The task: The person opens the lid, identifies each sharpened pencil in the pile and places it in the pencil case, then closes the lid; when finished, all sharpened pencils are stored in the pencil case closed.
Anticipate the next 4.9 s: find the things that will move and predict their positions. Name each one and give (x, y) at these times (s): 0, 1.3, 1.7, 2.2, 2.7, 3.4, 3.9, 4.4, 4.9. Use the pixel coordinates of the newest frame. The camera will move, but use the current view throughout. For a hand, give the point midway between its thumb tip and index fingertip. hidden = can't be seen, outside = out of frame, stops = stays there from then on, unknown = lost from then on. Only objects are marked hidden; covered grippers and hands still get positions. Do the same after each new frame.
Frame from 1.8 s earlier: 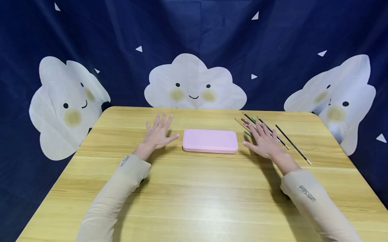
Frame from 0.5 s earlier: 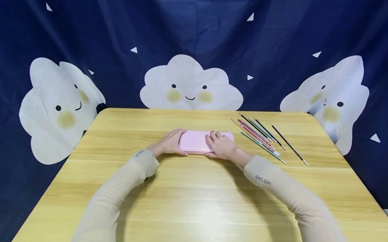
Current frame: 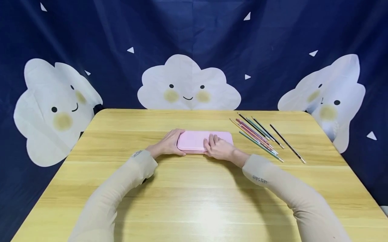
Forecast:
pink pencil case: (205, 143) (205, 135) stops
right hand: (203, 146) (229, 114) (228, 115) (225, 129) (227, 138) (243, 139) (253, 139) (249, 138) (252, 136)

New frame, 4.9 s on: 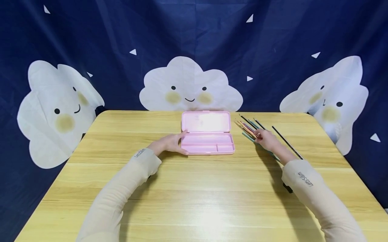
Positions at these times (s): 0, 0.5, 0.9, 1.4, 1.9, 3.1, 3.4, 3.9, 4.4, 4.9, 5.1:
yellow-orange pencil: (249, 132) (247, 128) (230, 135) (212, 138) (210, 141) (206, 137) stops
teal pencil: (262, 147) (262, 147) (262, 147) (262, 147) (262, 147) (262, 147) (262, 147) (262, 147) (262, 147) (258, 154) (257, 155)
right hand: (254, 138) (251, 133) (236, 137) (222, 140) (217, 142) (245, 136) (255, 137) (260, 140) (259, 143) (260, 142) (260, 139)

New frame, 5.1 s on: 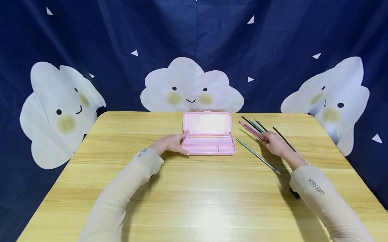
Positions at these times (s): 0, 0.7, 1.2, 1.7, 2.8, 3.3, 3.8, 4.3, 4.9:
pink pencil: (255, 133) (239, 131) (223, 135) (210, 141) (209, 136) stops
right hand: (261, 139) (245, 135) (228, 136) (215, 140) (214, 141) (227, 137) (244, 136) (261, 139) (262, 142)

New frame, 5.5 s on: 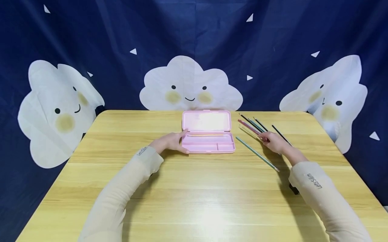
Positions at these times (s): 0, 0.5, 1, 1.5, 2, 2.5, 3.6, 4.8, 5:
peach pencil: (257, 137) (249, 135) (229, 135) (209, 137) (207, 139) stops
right hand: (260, 140) (252, 136) (236, 137) (218, 139) (214, 139) (210, 140) (245, 132) (260, 139) (260, 138)

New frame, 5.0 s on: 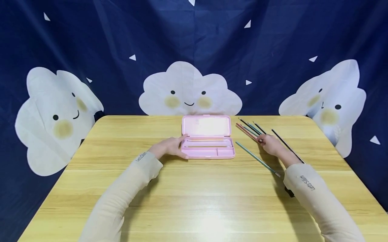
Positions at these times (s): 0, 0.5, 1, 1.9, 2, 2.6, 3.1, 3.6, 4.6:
light green pencil: (261, 136) (261, 136) (261, 136) (257, 137) (257, 138) (251, 131) (232, 135) (213, 141) (206, 145)
right hand: (260, 142) (257, 140) (257, 144) (262, 141) (262, 142) (258, 135) (240, 138) (223, 142) (216, 143)

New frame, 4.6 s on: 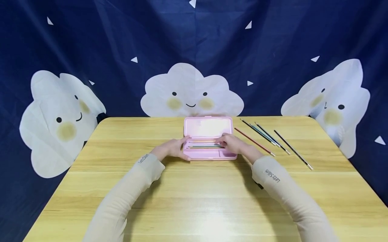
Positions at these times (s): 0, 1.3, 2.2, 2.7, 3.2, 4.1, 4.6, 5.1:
black pencil: (259, 134) (259, 134) (259, 133) (256, 135) (257, 132) (221, 140) (210, 142) (208, 143)
right hand: (217, 144) (257, 135) (260, 137) (259, 139) (262, 138) (232, 142) (221, 143) (218, 143)

